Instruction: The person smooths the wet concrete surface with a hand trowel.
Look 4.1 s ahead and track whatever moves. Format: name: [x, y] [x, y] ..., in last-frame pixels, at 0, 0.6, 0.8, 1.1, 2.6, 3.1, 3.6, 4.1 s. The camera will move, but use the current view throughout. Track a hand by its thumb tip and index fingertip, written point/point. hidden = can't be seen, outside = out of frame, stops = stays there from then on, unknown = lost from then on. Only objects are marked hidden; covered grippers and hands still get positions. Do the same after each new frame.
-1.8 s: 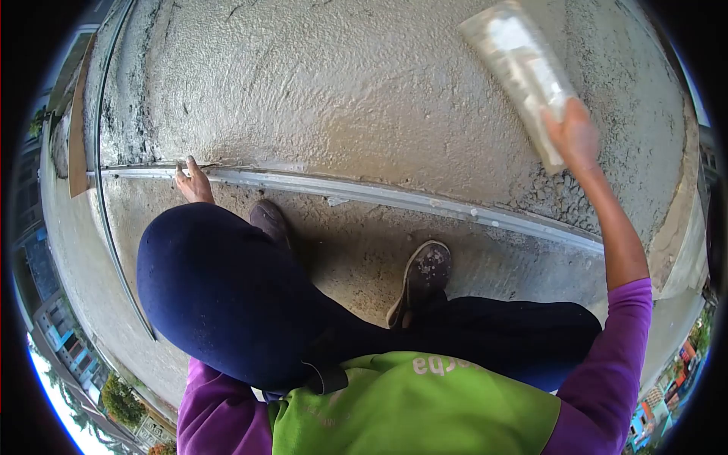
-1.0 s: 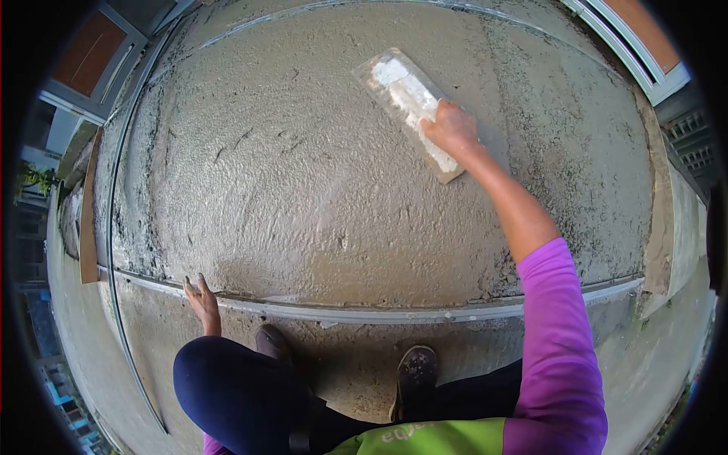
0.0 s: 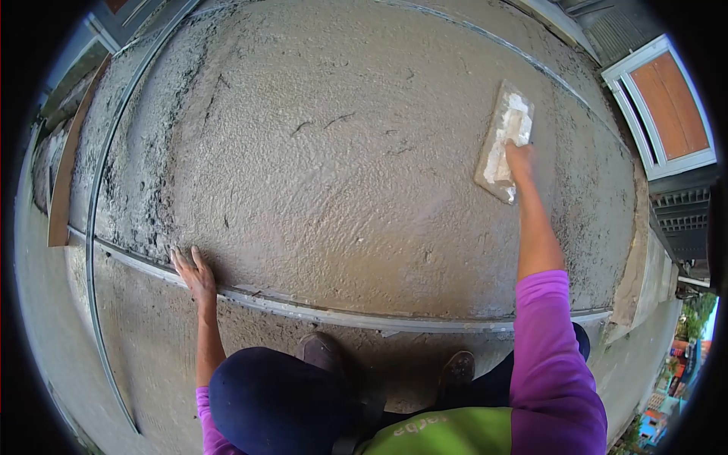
rectangular hand trowel: [506, 141] [243, 113] [232, 178] [239, 150] [531, 144] [367, 98] [292, 205] [349, 35]
right hand: [507, 141]/[516, 150] [243, 119]/[260, 109] [245, 183]/[254, 162] [257, 163]/[265, 141] [534, 140]/[543, 150] [377, 103]/[393, 96] [320, 211]/[329, 192] [361, 35]/[380, 16]

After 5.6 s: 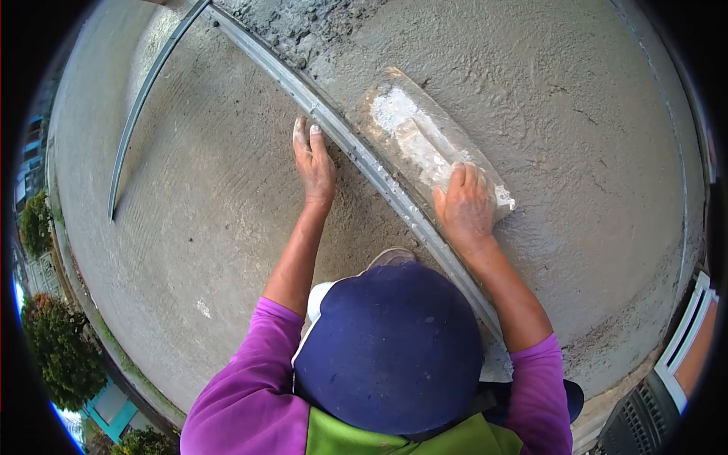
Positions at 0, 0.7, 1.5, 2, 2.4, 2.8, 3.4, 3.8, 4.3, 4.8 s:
rectangular hand trowel: [432, 146] [529, 63] [635, 244] [474, 206] [539, 176] [634, 203] [632, 308] [559, 326] [570, 291] [635, 276]
left hand: [314, 130]/[301, 119] [328, 119]/[310, 106] [354, 124]/[330, 107] [361, 126]/[334, 106] [373, 124]/[349, 101] [416, 124]/[389, 93] [406, 229]/[350, 170] [542, 265]/[528, 193] [498, 244]/[482, 183] [499, 233]/[472, 169]
right hand: [436, 191]/[455, 168] [539, 81]/[560, 81] [632, 254]/[638, 267] [475, 245]/[496, 228] [529, 208]/[547, 199] [633, 219]/[641, 224] [629, 314]/[631, 321] [551, 348]/[565, 342] [559, 310]/[572, 303] [635, 283]/[638, 288]

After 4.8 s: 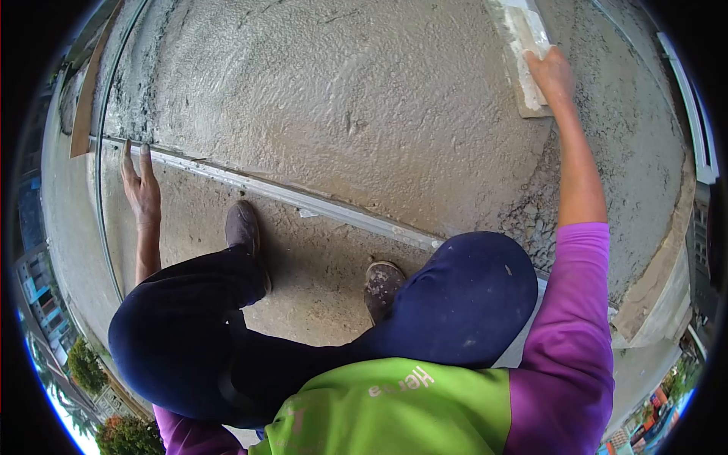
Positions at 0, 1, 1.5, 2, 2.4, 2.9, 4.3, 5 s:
rectangular hand trowel: [523, 48] [414, 60] [557, 48] [531, 112] [366, 75] outside [231, 29] outside
left hand: [144, 149]/[129, 140] [148, 151]/[133, 141] [154, 133]/[142, 123] [164, 122]/[150, 111] [151, 138]/[139, 130] [144, 142]/[134, 132] [131, 177]/[128, 174] [144, 171]/[141, 172]
right hand: [527, 52]/[548, 59] [423, 92]/[437, 73] [559, 53]/[573, 61] [543, 146]/[562, 143] [395, 98]/[402, 73] outside [240, 31]/[255, 20] outside

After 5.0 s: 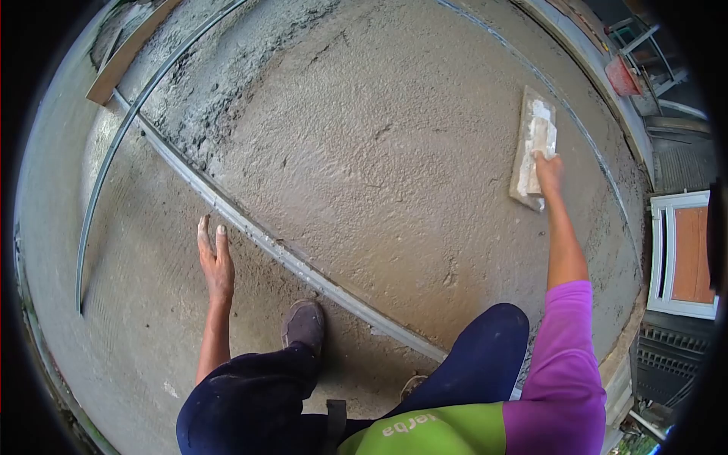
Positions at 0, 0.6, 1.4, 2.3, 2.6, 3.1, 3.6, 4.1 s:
rectangular hand trowel: [535, 148] [372, 182] [441, 132] [439, 241] [529, 262] [552, 281] [542, 329] [591, 285]
left hand: [221, 230]/[204, 218] [230, 236]/[212, 223] [246, 228]/[231, 212] [268, 241]/[246, 216] [308, 238]/[283, 206] [383, 239]/[363, 199] [372, 236]/[349, 200] [348, 245]/[325, 207]
right hand: [536, 152]/[547, 160] [392, 198]/[402, 183] [451, 141]/[467, 137] [443, 257]/[457, 250] [527, 281]/[533, 285] [546, 290]/[547, 293] [534, 339]/[538, 345] [589, 286]/[589, 292]

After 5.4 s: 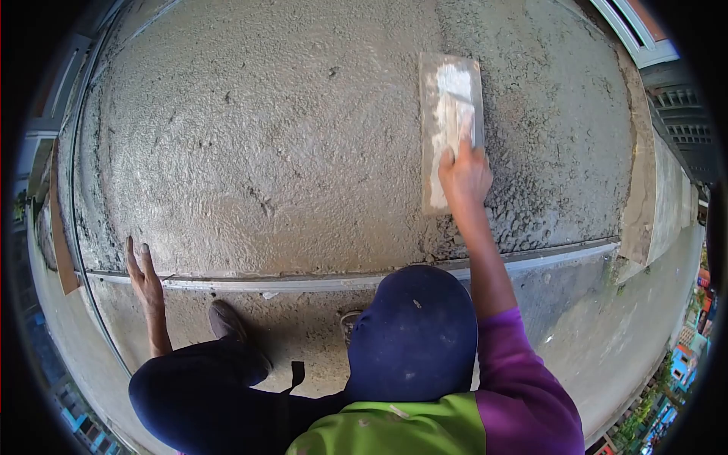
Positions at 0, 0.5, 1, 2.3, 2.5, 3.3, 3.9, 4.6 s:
rectangular hand trowel: [452, 131] [467, 130] [507, 135] [484, 152] [494, 149] [415, 92] [598, 443] hidden
left hand: [142, 248]/[130, 237] [137, 258]/[127, 246] [141, 257]/[130, 247] [145, 312]/[123, 272] [207, 367]/[180, 316] [217, 366]/[209, 336] outside unknown
right hand: [450, 155]/[471, 127] [469, 150]/[481, 126] [504, 155]/[519, 149] [488, 175]/[509, 155] [500, 171]/[519, 156] [431, 101]/[417, 99] [604, 449]/[602, 442] unknown

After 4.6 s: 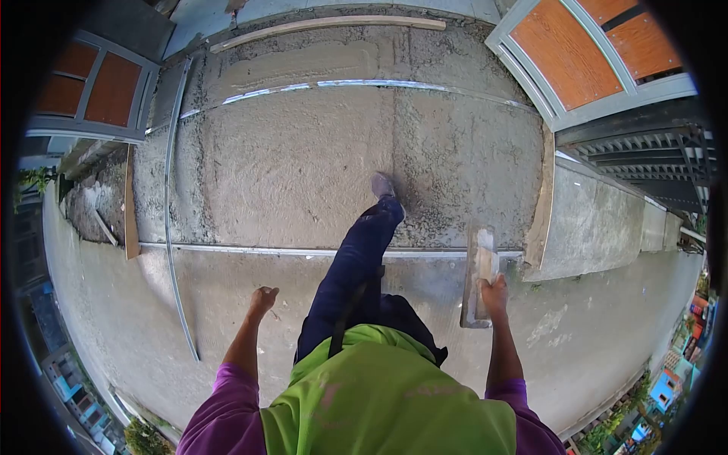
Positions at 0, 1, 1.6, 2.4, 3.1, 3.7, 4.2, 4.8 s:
rectangular hand trowel: [480, 276] [420, 39] outside outside [306, 10] [291, 55] [285, 73] [301, 56]
long wooden plank: [324, 22] [324, 22] [324, 22] [324, 22] [324, 22] [324, 22] [287, 22] [293, 9]
left hand: [278, 289]/[273, 295] [284, 142]/[278, 155] [322, 120]/[318, 138] [357, 85]/[354, 101] [314, 61]/[310, 67] [286, 59]/[295, 66] [278, 74]/[287, 81] [295, 57]/[304, 64]
right hand: [482, 283]/[494, 281] [434, 42]/[435, 31] outside outside [313, 6]/[313, 1] [302, 58]/[293, 54] [318, 26]/[317, 20] [318, 49]/[307, 46]

